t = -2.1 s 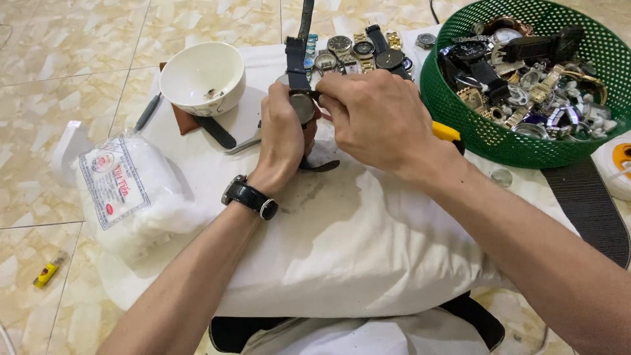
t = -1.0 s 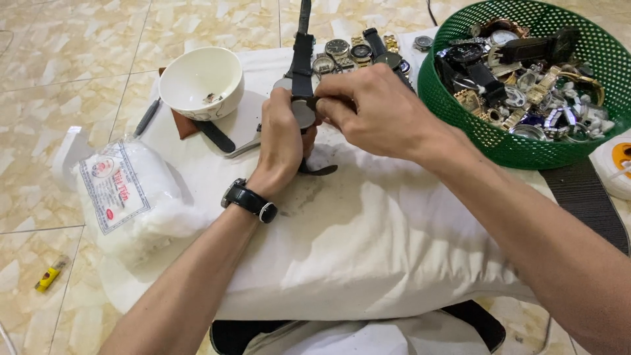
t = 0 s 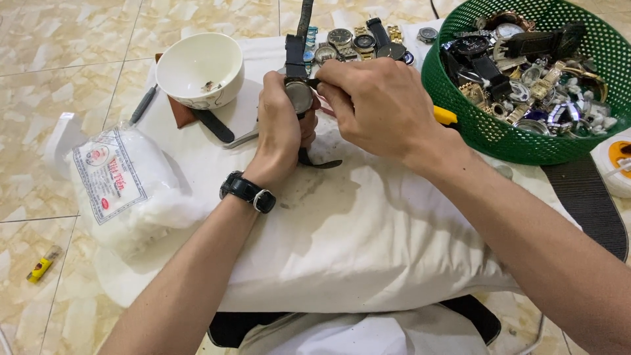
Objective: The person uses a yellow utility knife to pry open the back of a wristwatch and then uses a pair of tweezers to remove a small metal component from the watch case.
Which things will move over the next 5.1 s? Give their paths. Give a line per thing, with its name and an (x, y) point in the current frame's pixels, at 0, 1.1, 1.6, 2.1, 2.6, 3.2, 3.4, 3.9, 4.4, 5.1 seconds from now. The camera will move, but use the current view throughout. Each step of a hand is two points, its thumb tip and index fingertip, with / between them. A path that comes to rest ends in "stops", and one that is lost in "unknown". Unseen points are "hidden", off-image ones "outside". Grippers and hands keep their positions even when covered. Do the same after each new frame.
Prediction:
gold wristwatch with black strap: (299, 96) (303, 102) (300, 96) (287, 90) (293, 89) (295, 90) (296, 90) (298, 95) (296, 96) (296, 91)
yellow utility knife: (439, 113) (322, 89) (321, 87) (364, 85) (352, 79) (317, 72) (315, 71) (311, 74) (349, 86) (431, 115)
round metal watch case back: (299, 97) (304, 103) (300, 97) (286, 91) (292, 90) (294, 90) (295, 91) (298, 96) (295, 97) (295, 92)
left hand: (276, 72)/(305, 100) (281, 75)/(314, 107) (277, 73)/(311, 100) (272, 69)/(302, 92) (276, 69)/(305, 93) (278, 71)/(294, 101) (278, 69)/(291, 103) (277, 73)/(303, 97) (275, 75)/(299, 100) (275, 72)/(300, 95)
right hand: (328, 85)/(327, 85) (330, 91)/(321, 98) (330, 88)/(325, 89) (346, 81)/(339, 67) (334, 81)/(319, 64) (332, 79)/(325, 72) (331, 82)/(324, 72) (327, 80)/(326, 79) (323, 80)/(319, 86) (322, 77)/(323, 77)

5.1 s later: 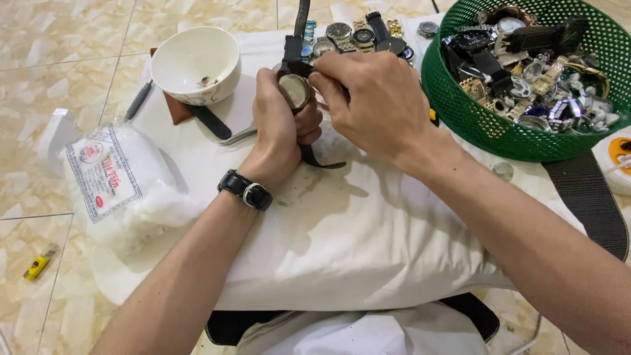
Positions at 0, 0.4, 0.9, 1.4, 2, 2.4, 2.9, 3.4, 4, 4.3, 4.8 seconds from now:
gold wristwatch with black strap: (294, 90) (293, 90) (292, 90) (295, 91) (296, 98) (298, 98) (297, 98) (301, 100) (298, 89) stops
yellow utility knife: (430, 114) (430, 119) (309, 69) (309, 71) (350, 87) (352, 87) (352, 88) (317, 79) (371, 131) (384, 116) (406, 136)
round metal watch case back: (293, 91) (292, 90) (291, 90) (294, 91) (297, 96) (300, 97) (299, 98) (304, 101) (299, 90) (316, 78) (342, 136)
left hand: (272, 71)/(298, 94) (271, 70)/(298, 92) (272, 70)/(301, 94) (273, 70)/(298, 98) (275, 76)/(304, 99) (274, 77)/(304, 100) (276, 76)/(303, 100) (277, 76)/(303, 99) (282, 69)/(309, 87) (290, 71)/(310, 90) (281, 61)/(314, 88)
right hand: (320, 76)/(321, 76) (320, 77)/(323, 80) (323, 76)/(326, 82) (323, 77)/(326, 84) (324, 86)/(326, 99) (325, 84)/(327, 103) (326, 85)/(332, 108) (324, 89)/(329, 113) (308, 92)/(325, 100) (330, 80)/(335, 79) (349, 124)/(362, 133)

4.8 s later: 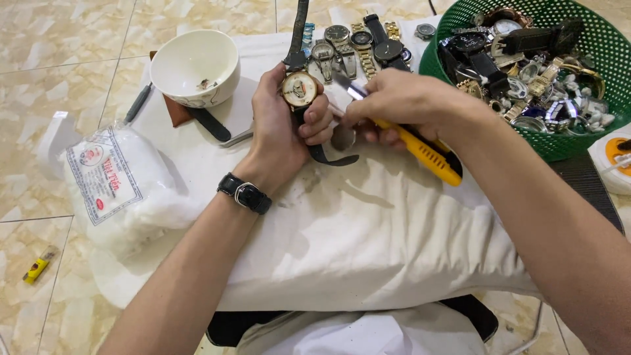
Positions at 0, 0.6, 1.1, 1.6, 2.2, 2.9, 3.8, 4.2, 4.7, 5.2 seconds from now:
gold wristwatch with black strap: (299, 89) (304, 90) (300, 81) (300, 56) (315, 135) (312, 152) (318, 148) (322, 134) (323, 127) (323, 128)
yellow utility knife: (406, 137) (358, 80) (394, 107) stops
pink tweezers: (336, 110) (336, 110) (336, 110) (336, 110) (336, 110) (347, 110) (344, 84) (391, 62) (369, 128) (349, 131)
left hand: (281, 62)/(314, 89) (284, 63)/(319, 82) (261, 54)/(317, 56) (240, 23)/(305, 38) (290, 103)/(287, 91) (296, 170)/(289, 135) (312, 169)/(306, 141) (319, 153)/(307, 134) (327, 146)/(313, 123) (326, 146)/(315, 122)
right hand: (349, 125)/(362, 134) (353, 91)/(365, 85) (311, 116)/(321, 83) (323, 80)/(317, 52) (339, 154)/(335, 137) (338, 137)/(346, 129) (344, 98)/(352, 80) (377, 80)/(375, 52) (353, 132)/(352, 113) (360, 130)/(348, 119)

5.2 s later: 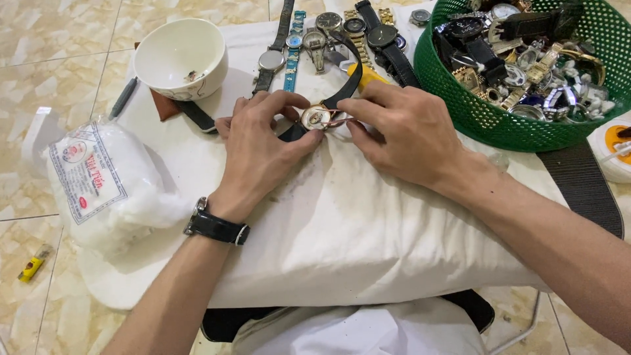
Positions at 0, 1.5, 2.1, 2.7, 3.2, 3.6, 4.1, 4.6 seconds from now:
pink tweezers: (342, 118) (330, 124) (329, 124) (330, 125) (327, 124) (329, 124) (325, 126) (332, 124)
left hand: (320, 137)/(308, 112) (324, 135)/(309, 127) (320, 138)/(308, 124) (325, 129)/(310, 116) (328, 129)/(314, 118) stops
right hand: (355, 120)/(343, 107) (351, 127)/(343, 117) (347, 129)/(340, 119) (341, 138)/(351, 127) (338, 148)/(348, 140) (341, 136)/(354, 130) (339, 138)/(347, 131) (345, 128)/(339, 124)

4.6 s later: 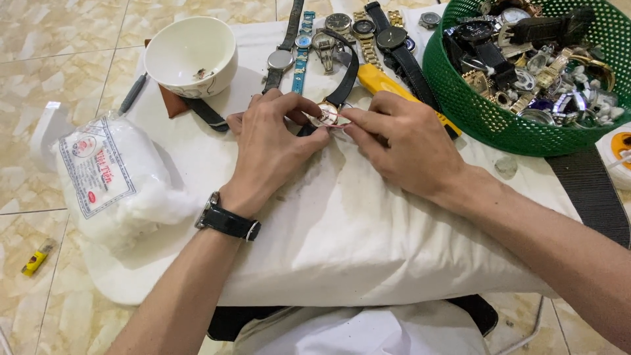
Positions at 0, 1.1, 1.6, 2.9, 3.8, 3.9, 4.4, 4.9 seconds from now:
pink tweezers: (339, 121) (334, 124) (337, 125) (338, 122) (338, 120) (338, 119) (342, 114) (363, 203)
right hand: (349, 126)/(344, 122) (346, 127)/(348, 119) (347, 128)/(361, 131) (353, 124)/(364, 127) (352, 123)/(365, 128) (351, 122)/(364, 127) (353, 116)/(365, 123) (377, 206)/(389, 211)

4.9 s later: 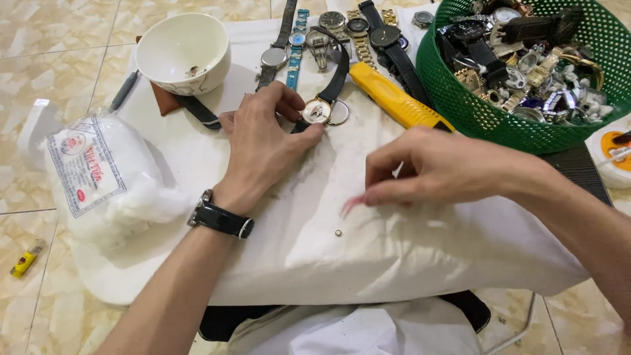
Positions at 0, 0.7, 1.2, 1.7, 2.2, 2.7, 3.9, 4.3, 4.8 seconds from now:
pink tweezers: (357, 201) (368, 210) (353, 191) (364, 70) (361, 79) (361, 82) (365, 96) stops
small silver button battery: (338, 233) (339, 231) (331, 199) (348, 5) (342, 8) (341, 12) hidden (336, 39) (329, 37)
left hand: (322, 129)/(304, 114) (323, 130)/(305, 116) (322, 130)/(304, 116) (324, 128)/(305, 117) (324, 126)/(305, 122) (323, 122)/(307, 121) (324, 79)/(306, 19) (337, 69)/(326, 22) (336, 60)/(323, 29)
right hand: (371, 203)/(383, 209) (373, 229)/(376, 225) (366, 201)/(375, 205) (384, 49)/(367, 96) (387, 60)/(368, 115) (389, 63)/(371, 117) (391, 72)/(373, 124) (389, 81)/(371, 134) (386, 80)/(364, 133)

